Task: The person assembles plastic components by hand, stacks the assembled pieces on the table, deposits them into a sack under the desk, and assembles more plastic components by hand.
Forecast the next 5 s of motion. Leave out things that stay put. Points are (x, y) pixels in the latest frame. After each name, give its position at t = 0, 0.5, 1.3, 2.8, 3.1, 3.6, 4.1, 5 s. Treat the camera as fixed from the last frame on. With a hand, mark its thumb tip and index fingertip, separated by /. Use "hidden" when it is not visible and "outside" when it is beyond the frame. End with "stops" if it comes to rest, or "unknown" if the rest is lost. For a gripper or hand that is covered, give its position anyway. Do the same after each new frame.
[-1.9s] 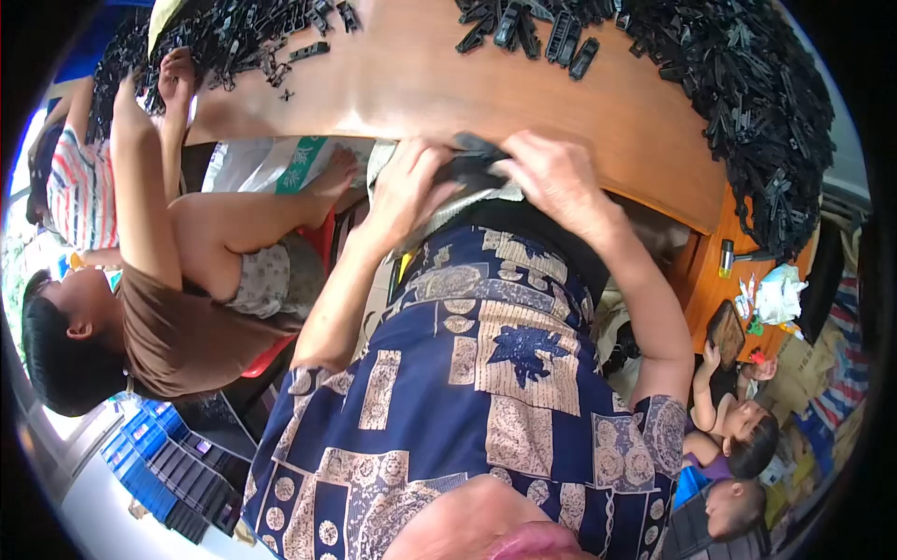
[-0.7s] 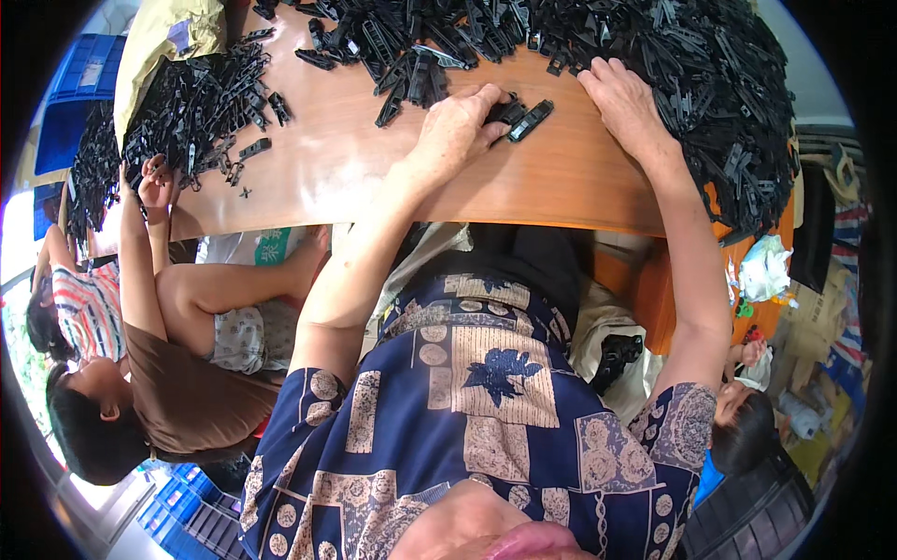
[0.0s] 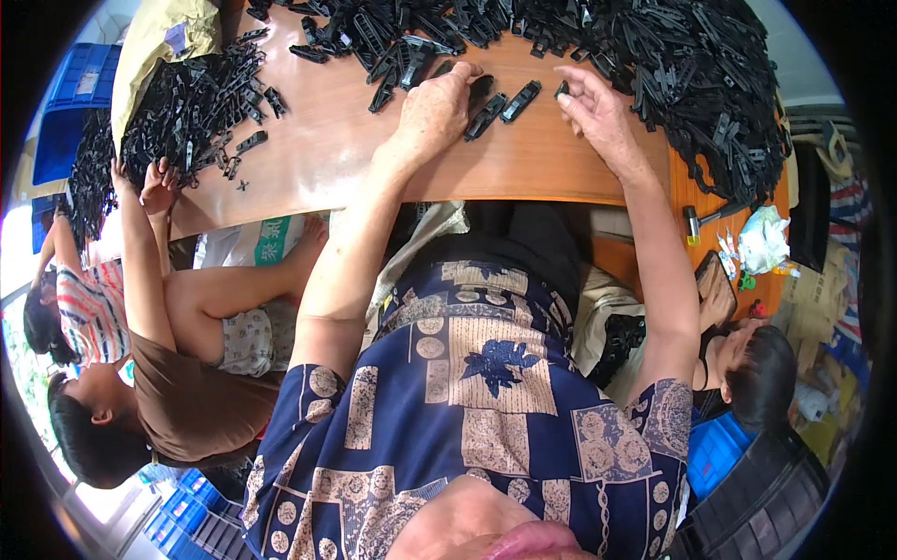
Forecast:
long black plastic clip: (520, 101) (520, 101) (510, 156) (496, 161) stops
long black plastic clip: (485, 116) (485, 116) (485, 116) (485, 116) (499, 137) (495, 136) stops
long black plastic clip: (478, 92) (488, 101) (485, 95) (485, 95) (485, 95) (485, 95) (485, 95) (500, 111)
small black plastic cap: (563, 91) (556, 126) (562, 130) hidden hidden hidden hidden hidden
small black plastic cap: hidden hidden hidden hidden (555, 94) (531, 131) (512, 135) hidden
small black plastic cap: hidden hidden hidden hidden hidden (594, 86) (594, 86) (576, 115)
left hand: (464, 88)/(471, 77) (478, 85)/(496, 71) (491, 166)/(494, 136) (452, 122)/(449, 109) (466, 138)/(473, 126) (481, 146)/(473, 132) (483, 148)/(475, 137) (480, 117)/(477, 105)
right hand: (559, 97)/(555, 72) (558, 114)/(576, 129) (561, 139)/(565, 128) (581, 67)/(578, 56) (556, 105)/(563, 93) (536, 139)/(537, 123) (511, 142)/(524, 131) (578, 120)/(581, 106)

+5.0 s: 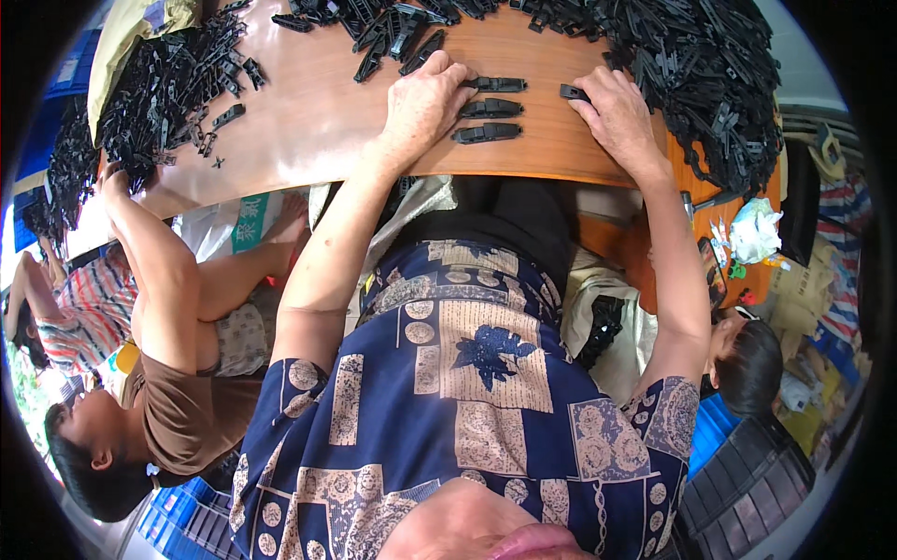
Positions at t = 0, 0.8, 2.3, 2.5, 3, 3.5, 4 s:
long black plastic clip: (486, 133) (486, 133) (486, 133) (486, 133) (486, 133) (474, 147) (358, 199)
long black plastic clip: (491, 108) (491, 108) (491, 108) (491, 108) (491, 108) (471, 135) (351, 192)
long black plastic clip: (495, 84) (489, 86) (495, 95) (495, 95) (495, 95) (481, 118) (360, 179)
long black plastic clip: hidden hidden (514, 62) (509, 65) (506, 62) (485, 100) (361, 171)
small black plastic cap: (573, 92) (503, 84) hidden hidden hidden hidden hidden
small black plastic cap: hidden hidden (565, 72) (546, 62) (521, 60) hidden hidden
left hand: (472, 91)/(469, 77) (472, 96)/(471, 85) (493, 68)/(505, 48) (493, 69)/(493, 49) (498, 68)/(496, 54) (473, 157)/(471, 105) (370, 214)/(350, 183)
right hand: (574, 99)/(578, 84) (502, 93)/(513, 84) (562, 78)/(570, 70) (545, 70)/(552, 62) (517, 67)/(529, 58) (501, 112)/(502, 95) (392, 192)/(386, 171)

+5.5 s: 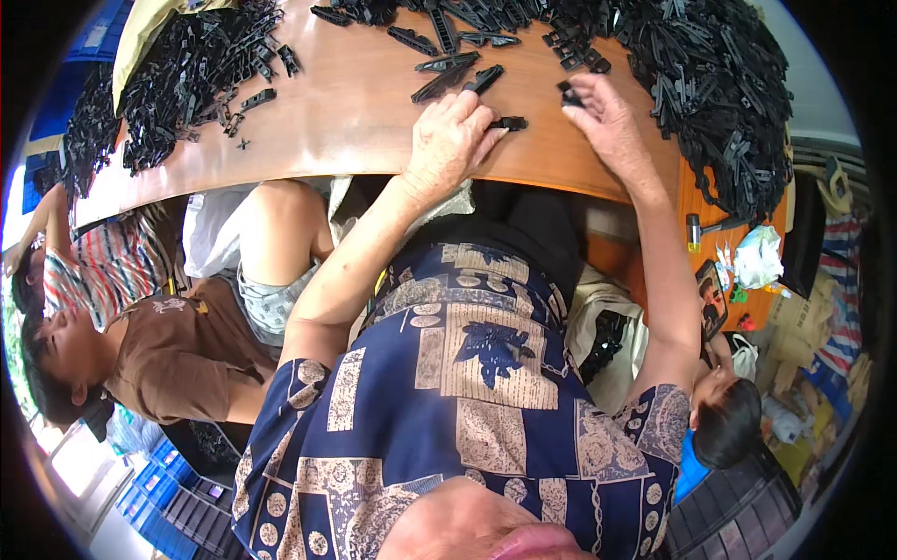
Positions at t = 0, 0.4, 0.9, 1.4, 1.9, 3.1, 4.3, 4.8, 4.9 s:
long black plastic clip: (503, 125) (498, 124) (497, 131) (518, 158) (504, 148) stops
long black plastic clip: (482, 81) (482, 81) (482, 81) (482, 81) (482, 81) (503, 105) (496, 104) (500, 112) (500, 112)
small black plastic cap: (572, 98) (566, 124) (560, 111) (571, 131) (533, 158) hidden hidden hidden hidden
small black plastic cap: hidden (551, 97) (551, 97) (551, 97) (551, 97) (561, 106) (524, 111) hidden hidden
left hand: (498, 133)/(492, 120) (495, 132)/(488, 105) (471, 117)/(497, 101) (494, 151)/(516, 135) (486, 155)/(486, 138) (485, 115)/(481, 101) (487, 122)/(485, 108) (423, 98)/(412, 81) (430, 97)/(425, 79)
right hand: (567, 102)/(572, 76) (588, 91)/(587, 73) (555, 124)/(554, 106) (567, 139)/(571, 125) (531, 168)/(548, 160) (567, 107)/(560, 96) (523, 123)/(529, 111) (583, 67)/(572, 56) (580, 69)/(568, 59)

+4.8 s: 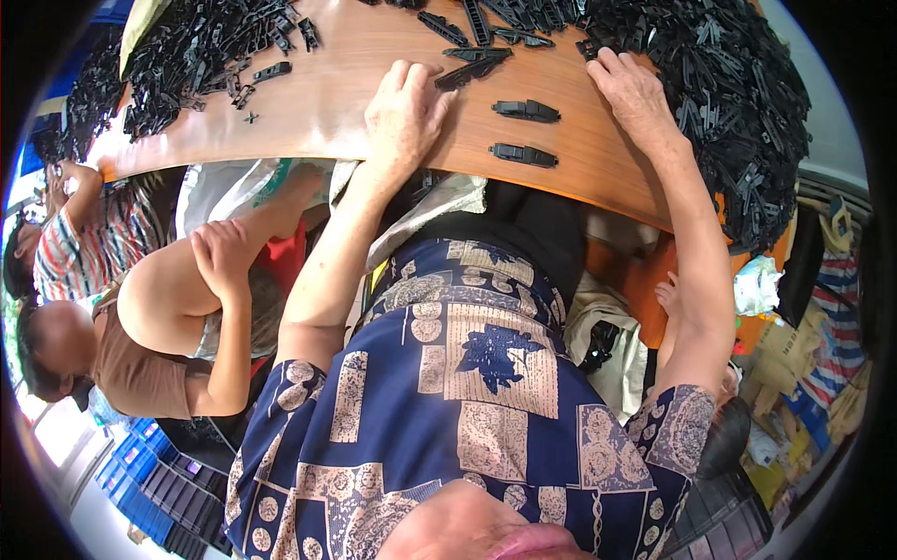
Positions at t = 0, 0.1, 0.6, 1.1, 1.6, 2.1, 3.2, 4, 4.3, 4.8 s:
long black plastic clip: (467, 73) (467, 73) (533, 87) (555, 79) (551, 76) (554, 105) stops
long black plastic clip: (478, 55) (478, 55) (478, 55) (478, 55) (478, 55) (478, 55) (563, 83) (560, 90) stops
long black plastic clip: hidden hidden hidden hidden hidden (528, 39) (528, 39) (528, 39) (546, 49) (572, 69)
small black plastic cap: (589, 50) (588, 51) (599, 96) (587, 88) (562, 84) hidden hidden hidden hidden hidden
small black plastic cap: hidden hidden hidden hidden hidden (630, 80) (596, 89) (570, 98) hidden hidden
left hand: (446, 89)/(437, 71) (453, 90)/(450, 70) (504, 79)/(542, 65) (533, 76)/(540, 59) (533, 78)/(540, 65) (493, 87)/(485, 67) (543, 84)/(546, 72) (532, 79)/(537, 68) (534, 42)/(544, 28) (567, 51)/(564, 45)
right hand: (610, 80)/(601, 67) (607, 80)/(596, 69) (599, 100)/(602, 85) (584, 95)/(596, 92) (553, 89)/(573, 86) (634, 85)/(641, 71) (598, 95)/(605, 81) (568, 85)/(577, 83) (593, 77)/(600, 71) (608, 108)/(610, 92)

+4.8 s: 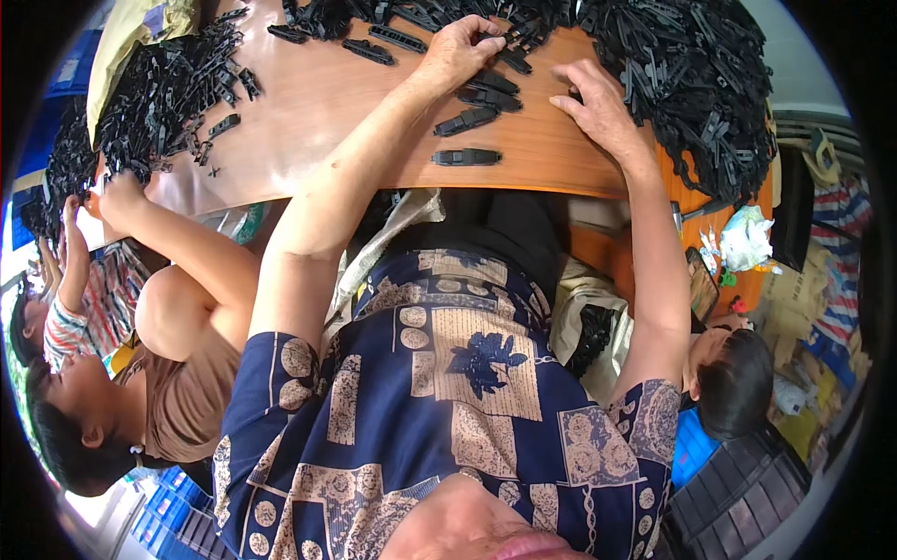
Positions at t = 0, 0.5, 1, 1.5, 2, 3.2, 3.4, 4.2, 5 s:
long black plastic clip: (512, 59) (502, 67) (507, 76) (506, 78) (499, 68) hidden hidden hidden hidden
small black plastic cap: hidden (568, 94) (570, 89) (540, 76) (514, 68) hidden hidden hidden hidden
long black plastic clip: hidden hidden hidden hidden hidden (373, 50) (380, 51) (412, 77) (408, 88)
long black plastic clip: hidden hidden hidden hidden hidden (402, 38) (402, 38) (413, 45) (406, 58)
left hand: (504, 41)/(502, 36) (487, 69)/(489, 50) (490, 79)/(489, 61) (490, 83)/(491, 66) (487, 73)/(485, 58) (354, 142)/(361, 119) (368, 53)/(365, 36) (398, 55)/(404, 39) (389, 89)/(430, 57)
right hand: (556, 90)/(556, 73) (587, 98)/(567, 78) (570, 88)/(568, 78) (538, 83)/(546, 73) (509, 79)/(524, 74) (460, 124)/(458, 111) (554, 69)/(553, 54) (547, 69)/(543, 57) (539, 114)/(544, 102)

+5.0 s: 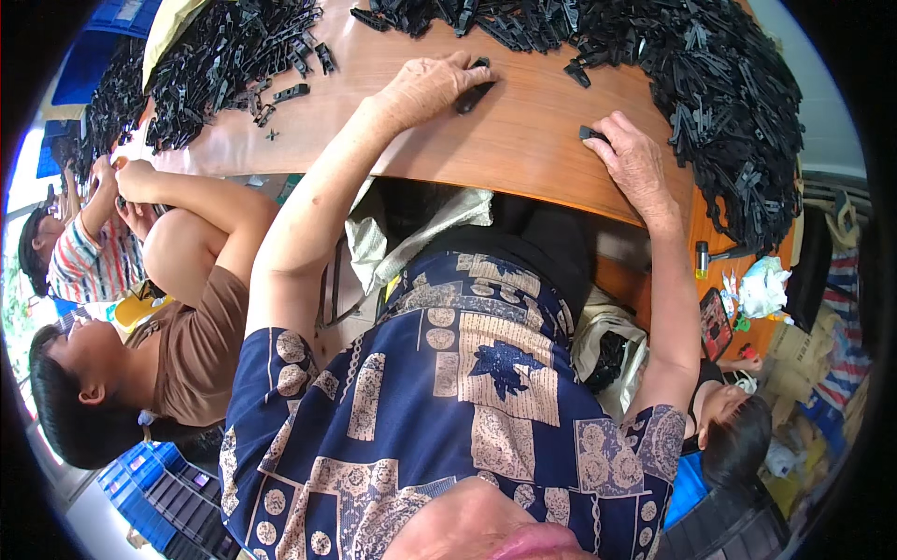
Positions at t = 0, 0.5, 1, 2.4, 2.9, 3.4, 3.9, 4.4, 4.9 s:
long black plastic clip: (474, 95) (504, 115) (512, 111) (519, 133) stops
long black plastic clip: (476, 67) (489, 105) (533, 81) (542, 85) (536, 99) (538, 104) (522, 97) (407, 201) hidden
small black plastic cap: (577, 73) (577, 73) (577, 73) (581, 77) (597, 106) (565, 103) (536, 97) hidden hidden
left hand: (453, 93)/(497, 71) (478, 103)/(511, 89) (488, 120)/(491, 106) (525, 82)/(519, 69) (518, 97)/(517, 84) (519, 107)/(518, 91) (511, 100)/(508, 87) (393, 218)/(385, 209) (437, 168)/(434, 161)
right hand: (590, 142)/(596, 132) (594, 142)/(600, 133) (594, 142)/(604, 135) (578, 79)/(579, 66) (594, 107)/(597, 100) (567, 114)/(574, 105) (538, 100)/(550, 88) (558, 36)/(548, 23) (554, 89)/(545, 78)

